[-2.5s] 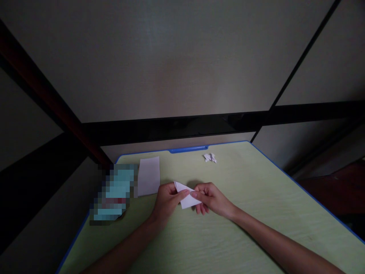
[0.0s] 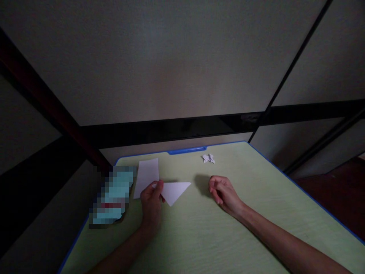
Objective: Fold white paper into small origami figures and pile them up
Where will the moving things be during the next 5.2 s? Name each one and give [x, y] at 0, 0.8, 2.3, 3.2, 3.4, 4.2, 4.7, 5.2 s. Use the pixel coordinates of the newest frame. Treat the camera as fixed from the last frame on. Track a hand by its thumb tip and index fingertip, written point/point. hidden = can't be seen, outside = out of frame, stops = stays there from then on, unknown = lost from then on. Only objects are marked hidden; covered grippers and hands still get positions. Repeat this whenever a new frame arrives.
white folded paper sheet: [172, 191] [192, 195] [191, 194] [193, 189] [194, 190] [192, 191] [192, 195] [196, 199]
left hand: [166, 182]/[165, 194] [182, 189]/[185, 189] [192, 193]/[190, 200] [194, 197]/[189, 211] [194, 198]/[184, 216] [186, 190]/[194, 208] [194, 200]/[196, 199] [194, 204]/[197, 195]
right hand: [208, 185]/[209, 192] [196, 188]/[201, 198] [199, 185]/[200, 199] [200, 185]/[203, 208] [199, 188]/[207, 203] [203, 180]/[206, 199] [199, 184]/[201, 198] [199, 187]/[199, 193]

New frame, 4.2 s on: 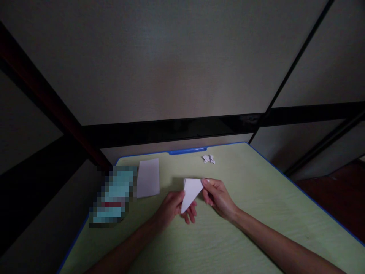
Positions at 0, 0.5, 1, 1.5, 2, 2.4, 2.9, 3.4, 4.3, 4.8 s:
white folded paper sheet: [192, 190] [192, 194] [195, 199] [193, 199] [194, 197] [190, 188] [191, 191] [195, 195] [195, 198] [191, 201]
left hand: [186, 190]/[194, 207] [194, 199]/[196, 199] [193, 204]/[197, 195] [182, 186]/[189, 189] [189, 197]/[187, 187] [189, 192]/[187, 196] [195, 194]/[196, 203] [190, 192]/[186, 193] [191, 198]/[188, 198] [191, 192]/[191, 194]
right hand: [203, 179]/[205, 198] [198, 184]/[200, 198] [199, 186]/[199, 193] [199, 196]/[199, 191] [197, 191]/[197, 185] [196, 192]/[197, 190] [194, 191]/[198, 197] [198, 186]/[199, 191] [196, 205]/[188, 199] [193, 200]/[199, 210]

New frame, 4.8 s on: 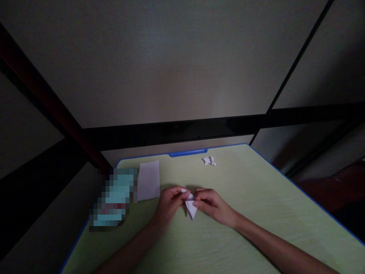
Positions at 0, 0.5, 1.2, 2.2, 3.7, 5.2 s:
white folded paper sheet: [191, 204] [193, 203] [194, 204] [193, 199] [191, 191] [186, 217]
left hand: [191, 195]/[191, 197] [191, 196]/[194, 194] [193, 195]/[196, 196] [188, 193]/[191, 192] [186, 193]/[188, 197] [193, 200]/[190, 205]
right hand: [193, 203]/[200, 214] [193, 195]/[203, 206] [193, 195]/[201, 208] [194, 197]/[199, 199] [195, 190]/[200, 201] [191, 208]/[197, 221]

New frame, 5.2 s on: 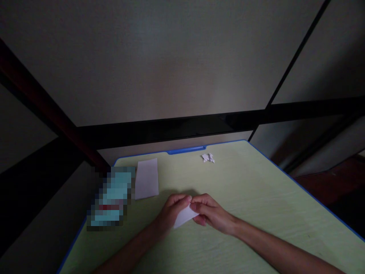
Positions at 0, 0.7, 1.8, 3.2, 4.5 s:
white folded paper sheet: [185, 215] [185, 204] [187, 199] [192, 196] [190, 198]
left hand: [192, 198]/[189, 203] [185, 191]/[184, 193] [186, 191]/[184, 197] [196, 205]/[193, 185] [187, 195]/[181, 204]
right hand: [190, 205]/[196, 218] [195, 200]/[203, 213] [194, 200]/[190, 211] [195, 199]/[204, 203] [200, 193]/[198, 194]

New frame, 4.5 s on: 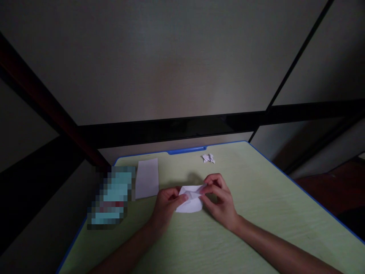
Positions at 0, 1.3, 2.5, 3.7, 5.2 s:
white folded paper sheet: [190, 199] [185, 216] [189, 204] [195, 217] [195, 221]
left hand: [188, 196]/[181, 204] [181, 183]/[178, 180] [190, 195]/[187, 185] [186, 203]/[201, 190] [191, 211]/[201, 193]
right hand: [201, 193]/[199, 195] [192, 201]/[196, 196] [193, 196]/[193, 181] [197, 185]/[196, 199] [200, 181]/[199, 192]

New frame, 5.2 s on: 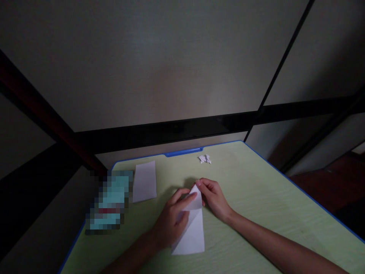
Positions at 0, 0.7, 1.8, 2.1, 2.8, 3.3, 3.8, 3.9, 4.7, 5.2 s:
white folded paper sheet: [192, 221] [189, 220] [185, 213] [185, 213] [189, 220] [189, 221] [189, 221] [189, 221] [186, 212] [186, 207]
left hand: [188, 212]/[198, 193] [190, 200]/[190, 208] [184, 193]/[181, 204] [184, 193]/[181, 204] [190, 200]/[183, 212] [190, 201]/[184, 212] [190, 200]/[184, 211] [191, 201]/[185, 211] [186, 194]/[180, 206] [184, 191]/[181, 202]
right hand: [195, 181]/[196, 193] [198, 182]/[198, 192] [189, 190]/[198, 202] [190, 190]/[198, 202] [190, 185]/[194, 193] [194, 181]/[192, 191] [189, 190]/[193, 193] [186, 197]/[191, 197] [194, 181]/[197, 197] [187, 192]/[196, 203]

